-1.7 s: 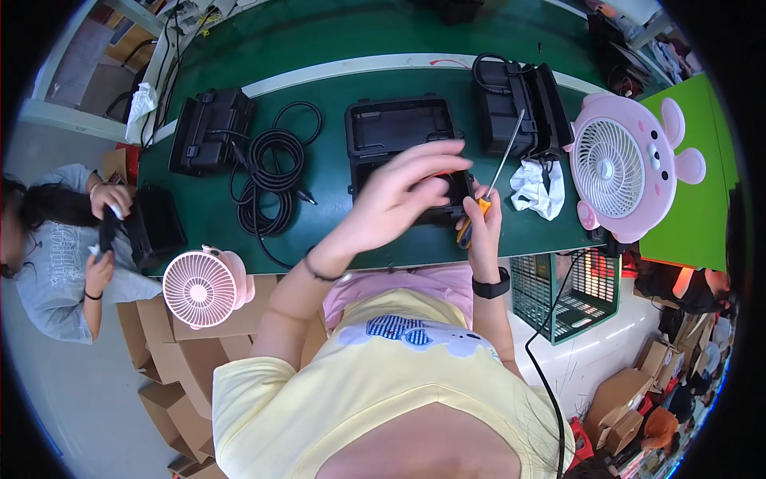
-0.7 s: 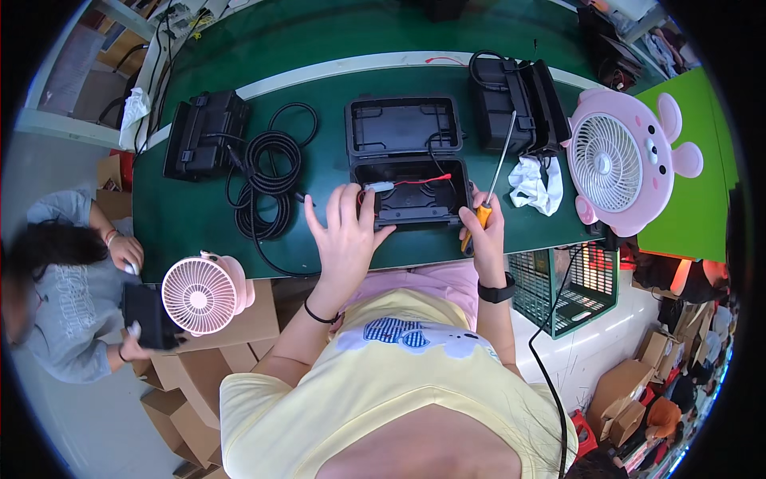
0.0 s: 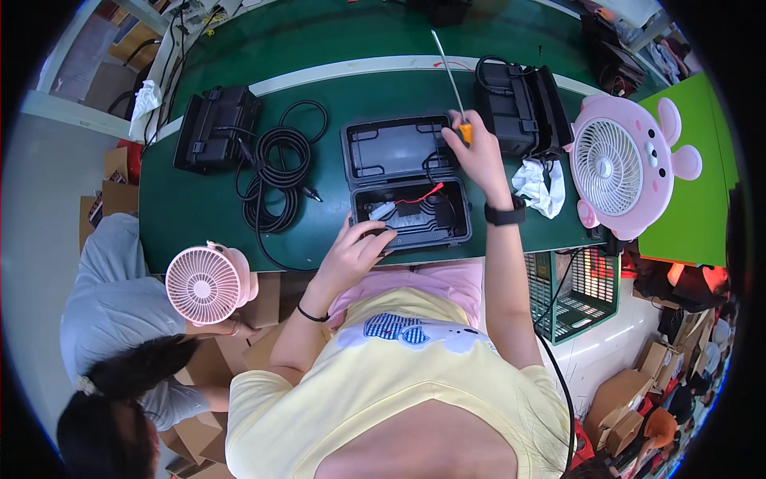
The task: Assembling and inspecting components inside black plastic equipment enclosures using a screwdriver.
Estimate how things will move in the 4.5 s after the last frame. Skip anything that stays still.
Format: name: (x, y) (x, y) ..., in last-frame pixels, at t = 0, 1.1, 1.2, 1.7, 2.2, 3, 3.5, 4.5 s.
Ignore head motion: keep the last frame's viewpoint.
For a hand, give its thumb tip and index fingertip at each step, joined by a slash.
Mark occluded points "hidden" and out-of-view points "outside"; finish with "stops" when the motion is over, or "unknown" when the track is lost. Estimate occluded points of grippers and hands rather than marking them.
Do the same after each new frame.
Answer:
orange-handled screwdriver: (462, 117) (482, 167) (484, 152) (487, 154) (486, 141) (446, 179) (452, 173) (453, 175)
black plastic enclosure: (405, 186) (398, 165) (397, 159) (398, 164) (390, 162) stops
left hand: (386, 252)/(391, 232) (373, 184)/(348, 171) (373, 184)/(356, 177) (377, 190)/(380, 170) (422, 215)/(408, 171) (371, 197)/(335, 174) (373, 179)/(354, 151) (351, 156)/(338, 151)
right hand: (445, 132)/(456, 124) (445, 171)/(466, 174) (450, 153)/(468, 159) (453, 157)/(471, 162) (450, 145)/(469, 151) (419, 201)/(449, 187) (421, 191)/(449, 182) (422, 192)/(450, 184)

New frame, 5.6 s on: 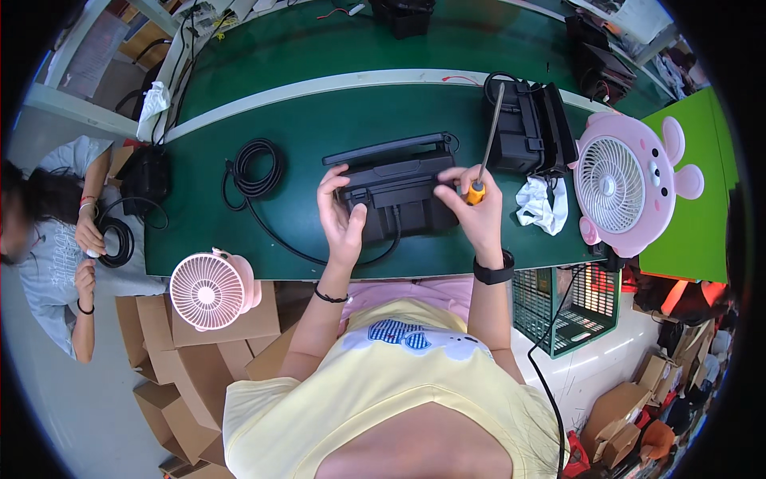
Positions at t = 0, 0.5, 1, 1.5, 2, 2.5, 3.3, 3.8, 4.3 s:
orange-handled screwdriver: (480, 177) (476, 165) (470, 176) (419, 181) (408, 184) (404, 194) (391, 195) (453, 192) (465, 160)
black plastic enclosure: (395, 189) (395, 181) (359, 144) (353, 132) (351, 129) (350, 128) (350, 127) (353, 123) (370, 159)
left hand: (364, 207)/(345, 176) (361, 196)/(344, 163) (339, 164)/(317, 147) (335, 157)/(309, 140) (333, 155)/(307, 135) unknown
right hand: (437, 187)/(464, 191) (436, 177)/(461, 175) (460, 189)/(466, 173) (433, 201)/(425, 178) (421, 205)/(414, 181) (412, 212)/(403, 183) (397, 215)/(393, 188) (428, 204)/(431, 185) (439, 158)/(452, 160)

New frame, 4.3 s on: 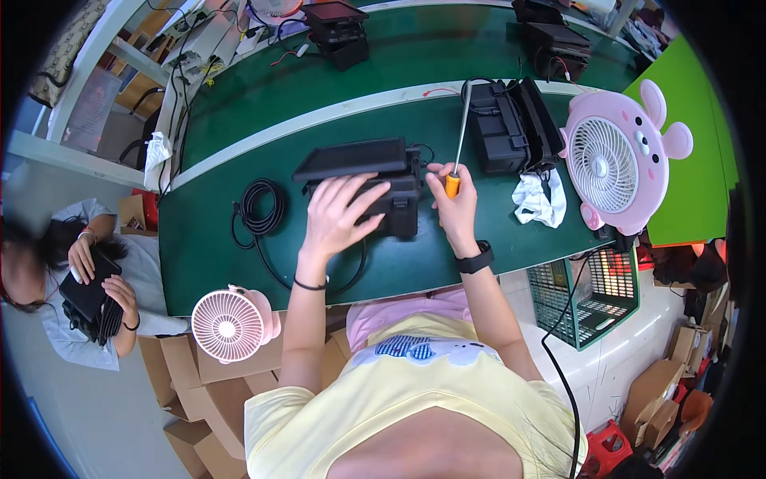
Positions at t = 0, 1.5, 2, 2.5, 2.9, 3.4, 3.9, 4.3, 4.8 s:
orange-handled screwdriver: (455, 171) (449, 193) (444, 190) (451, 188) (470, 192) (460, 182) (484, 189) (478, 174) (466, 182)
black plastic enclosure: (363, 186) (242, 167) stops
black plastic enclosure: (339, 36) (339, 36) (327, 35) (405, 93) (411, 172) (420, 178) (414, 190) (412, 191) (385, 182)
left hand: (377, 211)/(386, 183) (334, 88)/(323, 59) (322, 86)/(315, 81) (397, 170)/(382, 170) (427, 253)/(438, 250) (388, 220)/(405, 192) (379, 217)/(390, 183) (385, 221)/(387, 189) (378, 188)/(369, 169)
right hand: (430, 174)/(443, 174) (433, 200)/(438, 195) (430, 197)/(433, 193) (437, 193)/(439, 187) (442, 208)/(463, 187) (438, 204)/(454, 183) (454, 192)/(472, 189) (445, 176)/(467, 172) (440, 190)/(458, 184)

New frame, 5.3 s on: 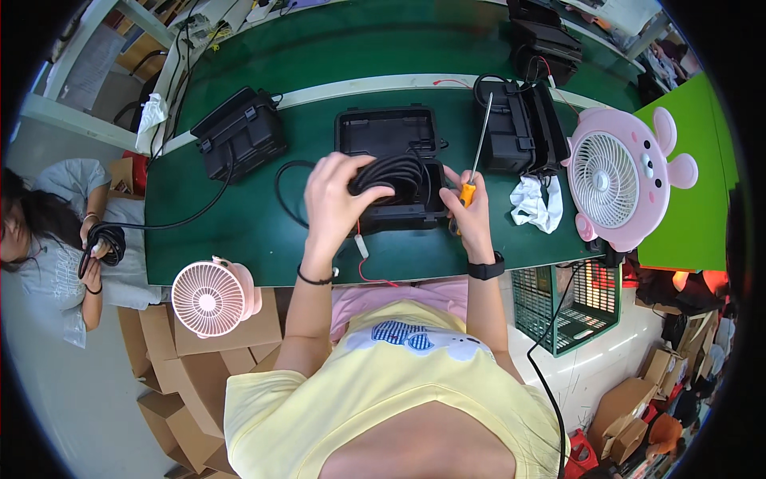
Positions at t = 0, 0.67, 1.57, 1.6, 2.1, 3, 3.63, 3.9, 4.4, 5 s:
orange-handled screwdriver: (472, 180) (470, 187) (469, 191) (469, 190) (485, 165) (485, 153) (487, 157) stops
coiled black cable: (389, 177) (273, 194) stops
left hand: (384, 188)/(364, 159) (364, 257)/(389, 242) (410, 210)/(400, 176) (419, 217)/(405, 176) (419, 238)/(423, 201) (417, 225)/(413, 187) (378, 227)/(369, 198) (373, 229)/(367, 196) (365, 227)/(352, 210) (365, 213)/(364, 188)
right hand: (442, 189)/(461, 183) (442, 196)/(460, 187) (442, 200)/(460, 194) (442, 201)/(460, 194) (455, 171)/(472, 167) (448, 157)/(469, 159) (449, 161)/(471, 165) (449, 164)/(471, 166) (448, 162)/(468, 165) (446, 158)/(464, 162)

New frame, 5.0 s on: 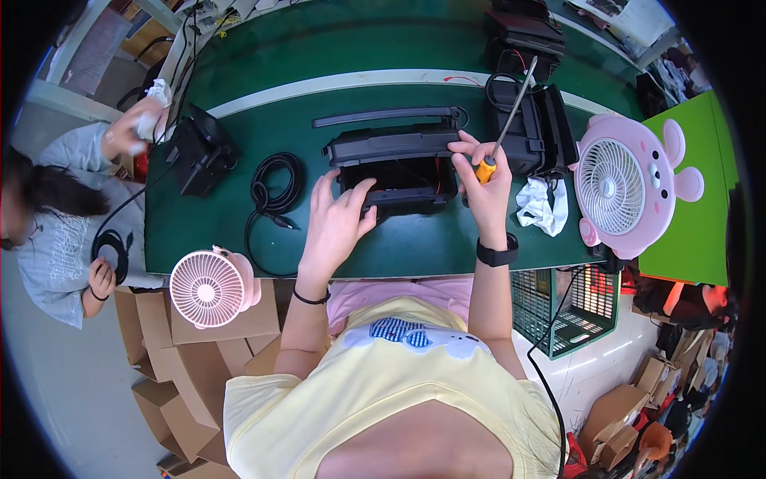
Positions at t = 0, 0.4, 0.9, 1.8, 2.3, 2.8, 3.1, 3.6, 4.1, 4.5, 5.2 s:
orange-handled screwdriver: (491, 157) (486, 156) (478, 157) (473, 174) (476, 153) (465, 135) (454, 177) (420, 182) (418, 193) (410, 189) (396, 192)
black plastic enclosure: (391, 162) (393, 157) (390, 151) (392, 151) (391, 152) (386, 137) (359, 130) stops
left hand: (370, 207)/(370, 181) (372, 201)/(341, 178) (370, 185)/(347, 159) (348, 167)/(325, 138) (357, 163)/(328, 137) (356, 147)/(330, 124) (336, 146)/(308, 142) (337, 151)/(306, 142) stops
right hand: (456, 155)/(474, 160) (452, 155)/(468, 161) (450, 155)/(461, 160) (428, 180)/(456, 175) (438, 155)/(463, 154) (433, 137)/(455, 139) (449, 184)/(454, 162) (432, 204)/(425, 181) (420, 203)/(416, 178) (421, 212)/(415, 185) (407, 218)/(401, 187)

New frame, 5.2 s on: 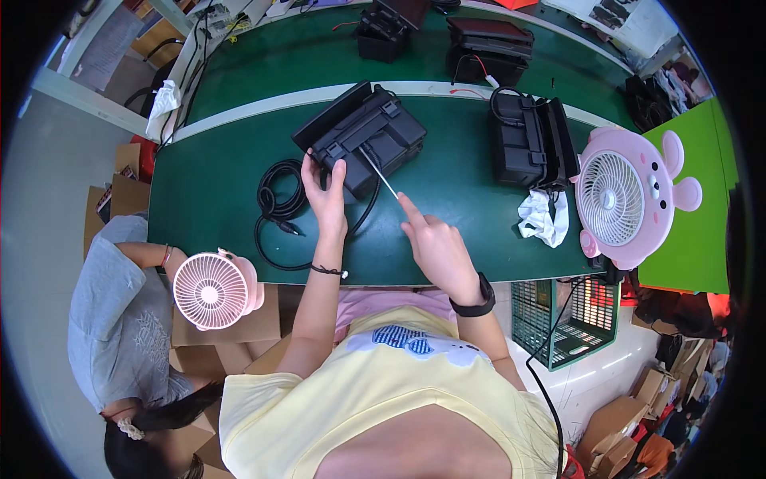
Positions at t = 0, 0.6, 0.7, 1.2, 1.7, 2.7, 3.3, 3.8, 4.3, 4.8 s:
orange-handled screwdriver: (401, 202) (441, 208) (450, 204) (471, 173) (468, 181) (467, 186) (469, 185) (469, 184) (462, 190) (470, 191)
black plastic enclosure: (361, 138) (363, 135) (361, 135) (382, 176) (377, 185) (240, 125) stops
black plastic enclosure: (391, 28) (391, 28) (391, 28) (391, 28) (391, 28) (370, 16) (382, 79) (391, 132) (403, 181) (402, 182)
coiled black cable: hidden hidden hidden hidden hidden hidden hidden hidden (389, 195) (335, 181)
left hand: (342, 162)/(311, 149) (365, 143)/(351, 109) (375, 134)/(362, 98) (386, 201)/(396, 165) (416, 233)/(423, 190) (372, 59)/(359, 37) (409, 148)/(406, 133) (355, 124)/(402, 97) (405, 142)/(406, 121) (338, 189)/(309, 177)
right hand: (411, 228)/(406, 197) (434, 220)/(430, 197) (443, 211)/(440, 186) (447, 171)/(459, 162) (436, 180)/(452, 180) (454, 184)/(455, 182) (455, 184)/(456, 181) (455, 184)/(455, 181) (432, 199)/(452, 187) (438, 202)/(458, 189)

